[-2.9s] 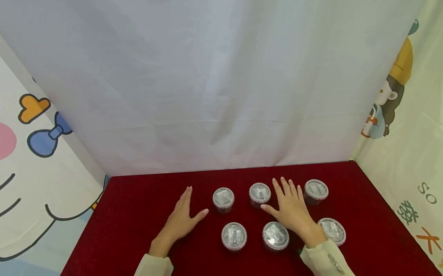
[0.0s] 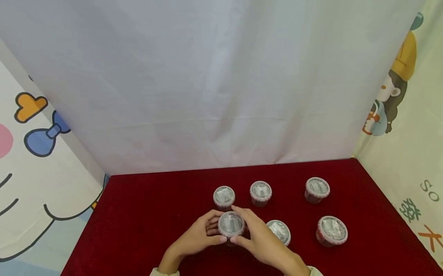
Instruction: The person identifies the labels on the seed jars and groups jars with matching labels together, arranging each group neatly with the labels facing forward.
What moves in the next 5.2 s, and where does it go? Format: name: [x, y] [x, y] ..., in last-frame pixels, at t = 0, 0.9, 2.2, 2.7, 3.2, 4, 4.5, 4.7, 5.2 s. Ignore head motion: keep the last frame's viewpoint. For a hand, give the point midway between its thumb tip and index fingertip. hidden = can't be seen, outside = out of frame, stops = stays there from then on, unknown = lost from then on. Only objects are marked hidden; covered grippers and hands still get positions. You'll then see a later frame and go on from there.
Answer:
left hand: [226, 221] [224, 212] stops
right hand: [227, 218] [229, 210] stops

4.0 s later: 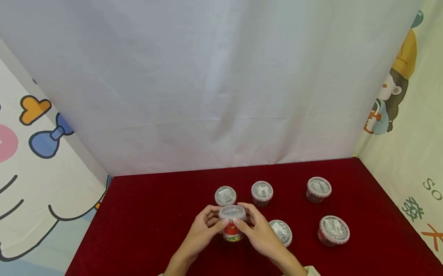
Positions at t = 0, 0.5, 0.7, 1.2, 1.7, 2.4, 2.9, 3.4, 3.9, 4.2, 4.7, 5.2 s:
seed jar with red label: [233, 222] [233, 223] [234, 222] [233, 222] [233, 222] [232, 222] [232, 223] [231, 222] [228, 222] [215, 220] [189, 215] [177, 212]
left hand: [224, 208] [225, 208] [224, 207] [225, 208] [224, 207] [223, 207] [223, 207] [222, 206] [220, 208] [207, 206] [183, 202] [171, 200]
right hand: [232, 207] [232, 207] [233, 207] [232, 207] [232, 205] [231, 205] [231, 206] [231, 206] [227, 206] [215, 204] [191, 201] [179, 198]

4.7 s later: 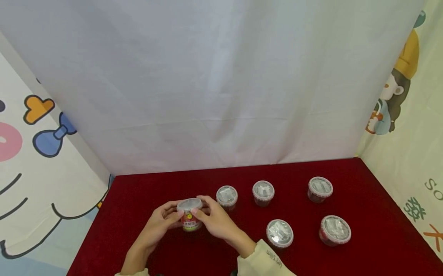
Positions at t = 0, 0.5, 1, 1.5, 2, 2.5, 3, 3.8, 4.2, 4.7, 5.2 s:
seed jar with red label: [190, 214] [178, 211] [169, 207] [162, 204] [156, 201] [153, 198] stops
left hand: [185, 202] [172, 199] [164, 197] [157, 195] [151, 193] [148, 192] [147, 192] [143, 194] [152, 191] [176, 190] [198, 192]
right hand: [193, 200] [180, 197] [172, 194] [165, 193] [160, 192] [157, 191] [157, 190] [159, 191] [171, 186] [192, 181] [210, 182]

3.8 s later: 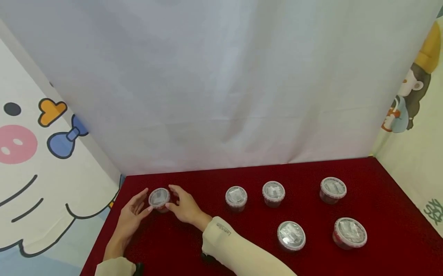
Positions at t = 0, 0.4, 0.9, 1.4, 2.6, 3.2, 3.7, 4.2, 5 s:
seed jar with green label: [236, 199] [236, 199] [236, 199] [236, 199] [236, 199] [236, 199] [234, 202] [230, 207] [231, 209]
left hand: [153, 194] [161, 191] [185, 190] [207, 193] [225, 194] [227, 195] [225, 197] stops
right hand: [169, 192] [180, 187] [201, 182] [219, 182] [235, 191] [236, 193] [234, 195] stops

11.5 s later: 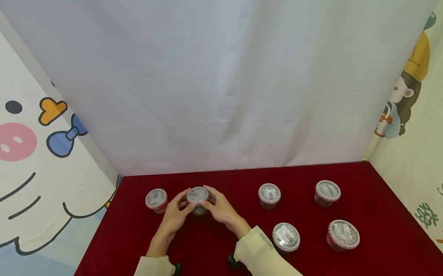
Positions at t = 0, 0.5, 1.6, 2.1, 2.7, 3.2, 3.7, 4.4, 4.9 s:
left hand: [193, 192] [190, 192] [189, 193] [197, 193] [219, 200] [233, 207] [246, 212] [260, 219] [270, 225]
right hand: [201, 190] [199, 190] [201, 189] [213, 187] [230, 186] [243, 188] [259, 191] [277, 199] [280, 210]

